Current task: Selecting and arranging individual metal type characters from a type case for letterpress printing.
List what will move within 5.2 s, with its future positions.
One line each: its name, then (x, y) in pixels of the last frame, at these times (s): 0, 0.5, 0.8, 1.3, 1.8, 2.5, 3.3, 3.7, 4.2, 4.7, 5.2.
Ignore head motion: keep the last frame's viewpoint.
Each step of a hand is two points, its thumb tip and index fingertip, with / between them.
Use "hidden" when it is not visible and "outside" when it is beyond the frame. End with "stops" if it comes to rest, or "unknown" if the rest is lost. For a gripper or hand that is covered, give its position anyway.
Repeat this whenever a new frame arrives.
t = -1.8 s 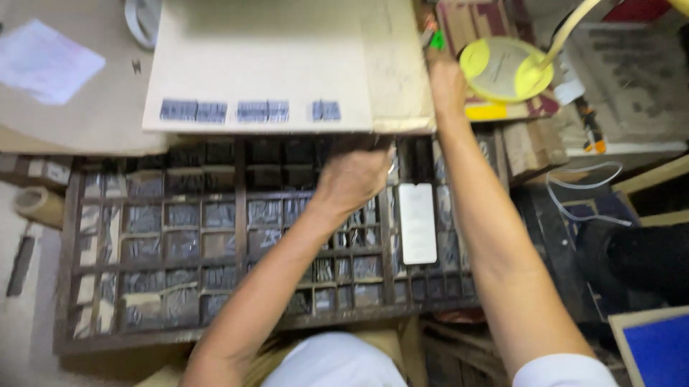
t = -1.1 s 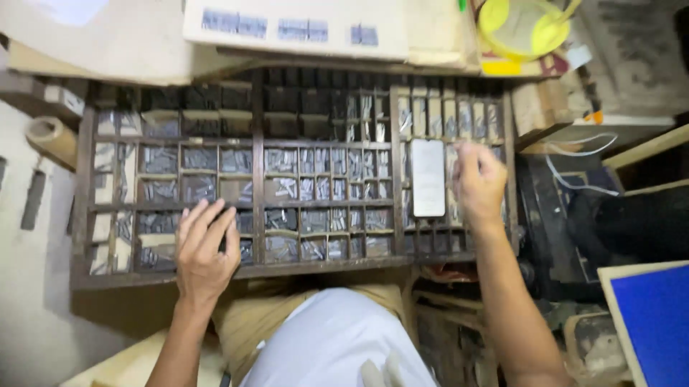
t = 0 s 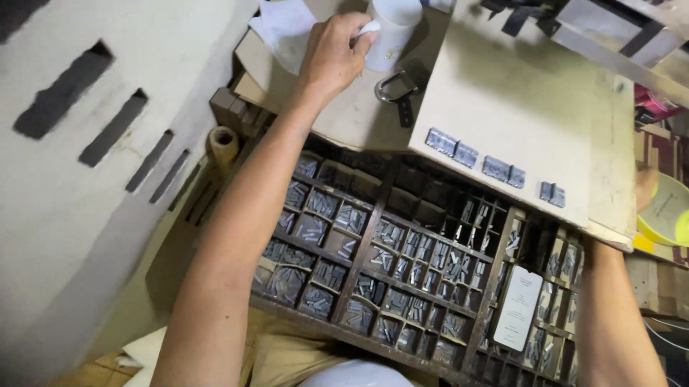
white mug: (392, 32) (367, 68) (344, 47) (211, 115) (211, 203) (211, 212) (374, 27) (394, 49) (394, 49) (394, 49) (372, 34)
metal padlock: (398, 85) (398, 85) (407, 73) (375, 81) (353, 75) (362, 65) (348, 66) (386, 216) (386, 228) (357, 211) (386, 29)
left hand: (377, 30)/(371, 28) (358, 61)/(346, 77) (320, 48)/(321, 34) (196, 163)/(190, 138) (188, 249)/(175, 227) (192, 256)/(184, 236) (338, 70)/(341, 45) (333, 132)/(320, 74) (304, 34)/(299, 57) (359, 88)/(357, 41) (354, 84)/(357, 51)
right hand: (628, 154)/(621, 166) (467, 205)/(454, 209) (382, 105)/(376, 88) (349, 93)/(347, 85) (312, 79)/(308, 92) (344, 94)/(345, 93) (329, 118)/(320, 94) (387, 255)/(380, 248) (395, 262)/(387, 258) (363, 238)/(356, 230) (355, 44)/(356, 24)

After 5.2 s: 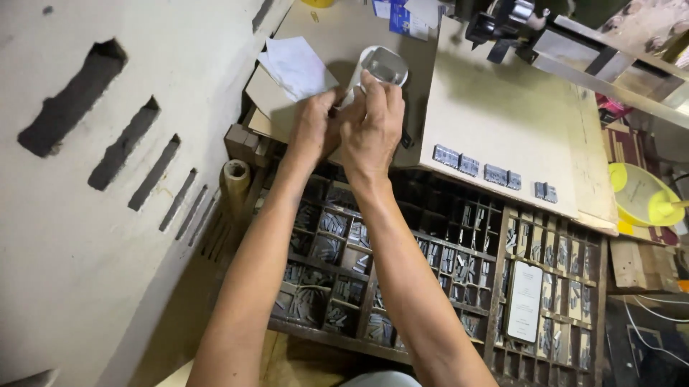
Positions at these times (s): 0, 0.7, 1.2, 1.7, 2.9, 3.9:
white mug: (368, 75) (381, 100) (395, 111) (395, 111) (395, 111) hidden
metal padlock: (382, 71) (388, 92) (388, 92) (388, 92) (388, 92) hidden
cardboard sheet with type blocks: (501, 124) (501, 124) (501, 124) (505, 135) (512, 153) (463, 124)
left hand: (357, 120)/(357, 91) (363, 117)/(366, 94) (374, 165)/(373, 151) (382, 158)/(427, 166) (421, 187)/(413, 161) (365, 168)/(358, 145)
right hand: (361, 88)/(362, 72) (578, 211)/(574, 193) (624, 202)/(605, 194) (622, 201)/(606, 198) (573, 248)/(597, 213) (519, 224)/(546, 199)

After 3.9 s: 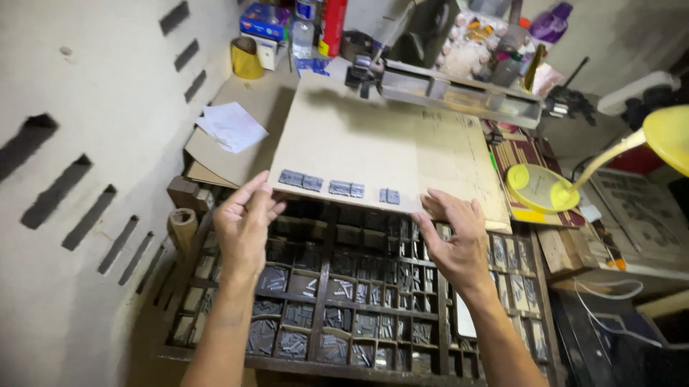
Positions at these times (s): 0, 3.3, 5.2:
cardboard sheet with type blocks: (350, 145) (437, 155) hidden
white charger with cable: (603, 297) (584, 221) (611, 209)
left hand: (271, 188)/(267, 172) (518, 331)/(521, 310) (535, 108)/(545, 102)
right hand: (414, 218)/(427, 194) (580, 209)/(586, 209) outside

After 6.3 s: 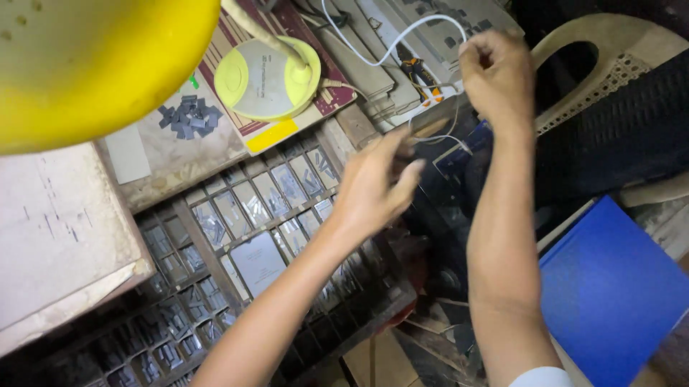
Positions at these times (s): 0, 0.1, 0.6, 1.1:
white charger with cable: (404, 34) (402, 24) (354, 68) (389, 199)
left hand: (421, 163)/(411, 123) (458, 133)/(421, 85) (410, 40)/(427, 122) (380, 162)/(365, 224)
right hand: (469, 52)/(460, 57) (457, 52)/(446, 58) (402, 144)/(413, 123) (518, 61)/(517, 35)

